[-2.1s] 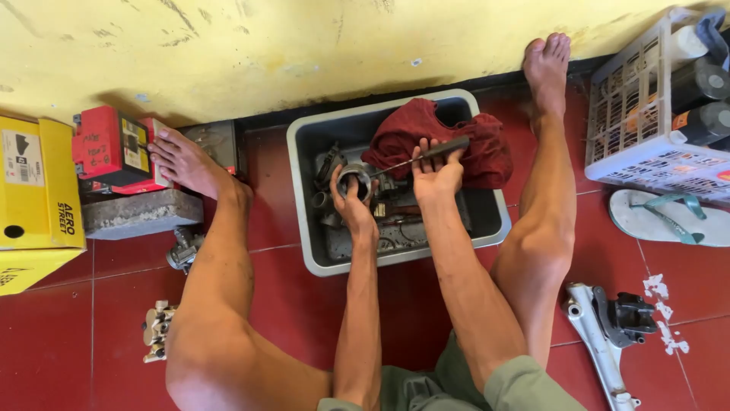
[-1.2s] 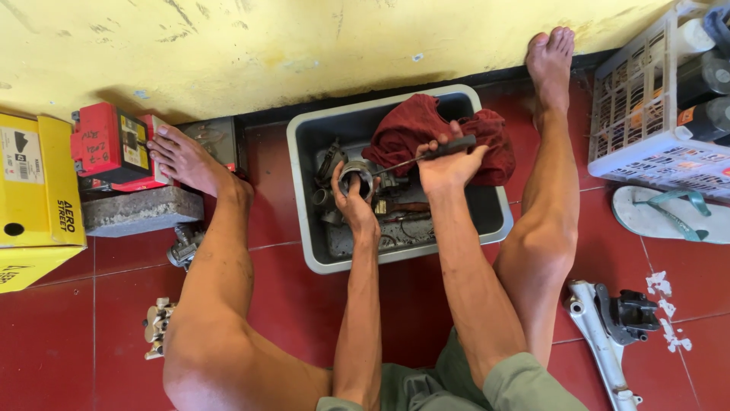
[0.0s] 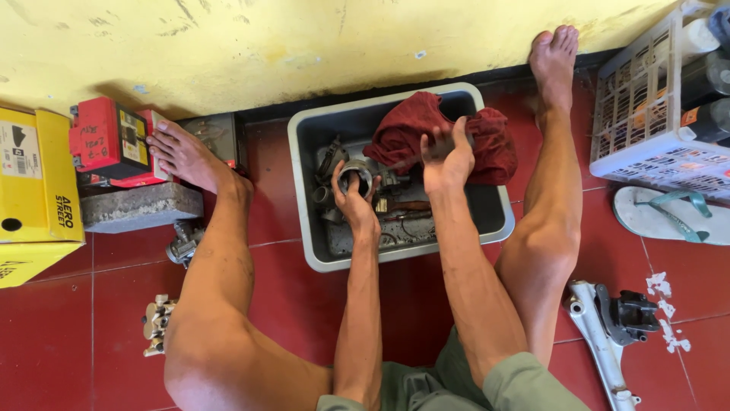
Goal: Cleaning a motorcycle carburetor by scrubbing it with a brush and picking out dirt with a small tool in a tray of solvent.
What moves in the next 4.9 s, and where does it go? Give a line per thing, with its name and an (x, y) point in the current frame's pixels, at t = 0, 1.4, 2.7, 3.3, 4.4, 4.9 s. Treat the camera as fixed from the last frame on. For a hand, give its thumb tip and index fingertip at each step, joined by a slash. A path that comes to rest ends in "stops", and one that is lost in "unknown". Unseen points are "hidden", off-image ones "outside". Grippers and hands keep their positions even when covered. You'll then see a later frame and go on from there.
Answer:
right hand: (464, 117)/(457, 125) (469, 115)/(454, 114) (460, 119)/(451, 124) (465, 121)/(442, 121) (432, 130)/(426, 124) (418, 133)/(422, 136)

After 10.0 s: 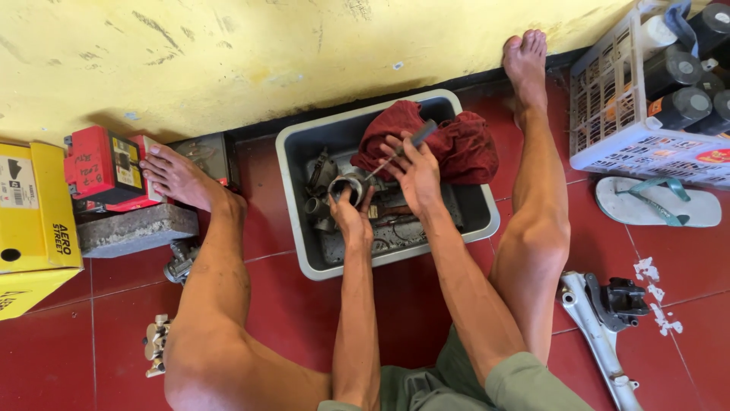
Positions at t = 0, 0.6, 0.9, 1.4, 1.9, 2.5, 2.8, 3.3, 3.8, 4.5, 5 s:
right hand: (406, 140)/(405, 134) (391, 146)/(406, 146) (392, 148)/(400, 139) (393, 148)/(409, 145) (397, 144)/(402, 128) (403, 139)/(405, 134) (396, 146)/(409, 144) (401, 140)/(405, 130) (397, 142)/(406, 135) (394, 138)/(406, 135) (402, 134)/(408, 135)

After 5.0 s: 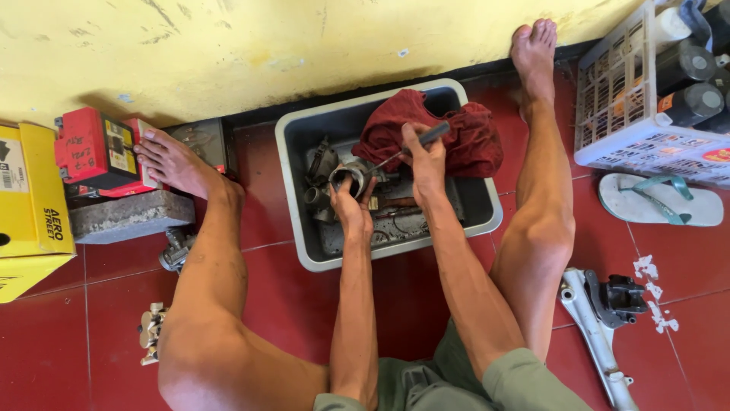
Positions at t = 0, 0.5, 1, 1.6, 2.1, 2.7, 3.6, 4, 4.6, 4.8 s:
silver metal piston: (348, 179) (345, 180) (342, 177) (334, 171) (326, 160) (324, 158) (320, 157) (338, 154) (331, 158) (330, 157)
black-handled screwdriver: (411, 147) (402, 141) (414, 131) (446, 123) hidden hidden hidden hidden hidden hidden
wooden-handled paintbrush: (389, 202) (389, 202) (389, 202) (389, 202) (385, 205) (385, 206) (357, 154) (377, 143) (404, 125) (375, 160)
left hand: (347, 173)/(339, 163) (344, 173)/(339, 167) (336, 166)/(329, 157) (334, 174)/(335, 162) (324, 164)/(315, 153) (300, 165)/(303, 146) (292, 163)/(293, 141) (322, 159)/(311, 137) (298, 165)/(307, 140) (299, 162)/(305, 139)
right hand: (406, 126)/(412, 127) (408, 132)/(410, 119) (414, 123)/(423, 121) (438, 112)/(446, 107) (390, 221)/(382, 210) (396, 214)/(400, 207) (375, 171)/(361, 150) (398, 160)/(391, 140) (425, 151)/(412, 137) (390, 177)/(388, 162)

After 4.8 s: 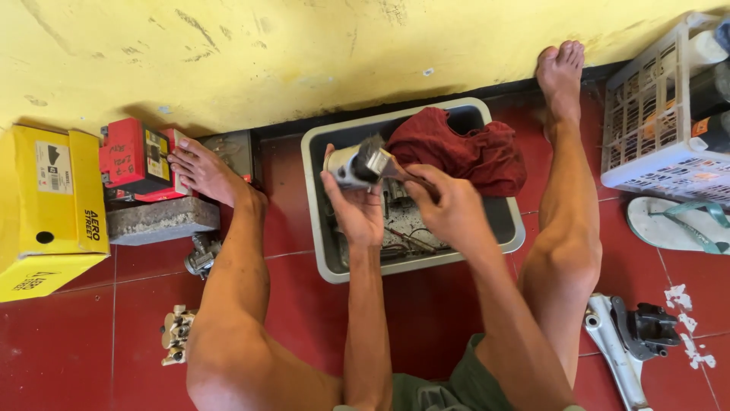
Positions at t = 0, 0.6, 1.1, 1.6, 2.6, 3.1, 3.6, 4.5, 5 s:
silver metal piston: (350, 167) (340, 166) (351, 165) (344, 169) (347, 168) (350, 166) (372, 172) (366, 166) (361, 165)
wooden-handled paintbrush: (395, 171) (388, 165) (388, 173) (379, 179) (429, 128) (436, 130) (421, 161) (427, 158) (394, 195)
left hand: (319, 171)/(326, 149) (312, 172)/(318, 150) (324, 168)/(330, 143) (314, 172)/(322, 149) (316, 169)/(322, 147) (318, 169)/(338, 152) (342, 159)/(365, 143) (365, 171)/(352, 149) (358, 166)/(338, 145)
right hand: (409, 189)/(407, 173) (404, 180)/(397, 166) (402, 180)/(397, 172) (395, 184)/(388, 174) (449, 156)/(440, 162) (458, 157)/(475, 132) (412, 164)/(411, 156) (420, 171)/(414, 171) (393, 206)/(390, 199)

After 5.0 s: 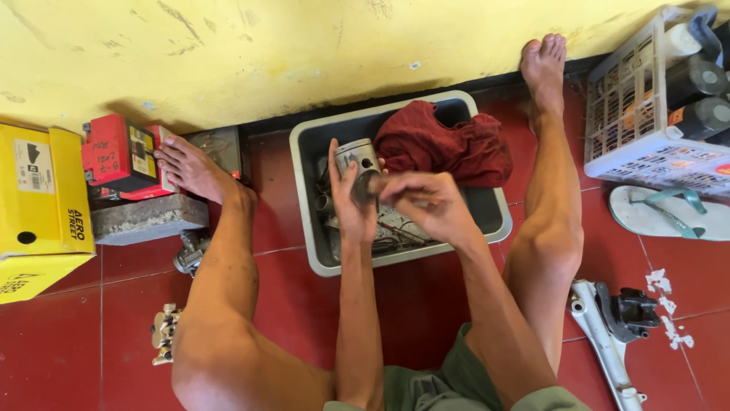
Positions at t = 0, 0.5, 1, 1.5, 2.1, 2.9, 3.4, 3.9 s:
silver metal piston: (357, 161) (364, 163) (358, 160) (363, 159) (369, 159) (375, 155) (376, 164) (368, 165)
wooden-handled paintbrush: (391, 190) (422, 159) (408, 164) (410, 164) (417, 158) (439, 143) (413, 162) (404, 189)
left hand: (354, 162)/(334, 141) (366, 168)/(346, 140) (362, 165)/(337, 140) (360, 165)/(343, 139) (382, 167)/(346, 133) (354, 168)/(363, 146) (359, 166)/(347, 138) (348, 169)/(353, 154)
right hand: (390, 202)/(387, 194) (405, 153)/(417, 154) (393, 168)/(390, 165) (402, 179)/(401, 173) (407, 158)/(405, 153) (427, 144)/(425, 128) (402, 177)/(389, 166) (405, 204)/(394, 193)

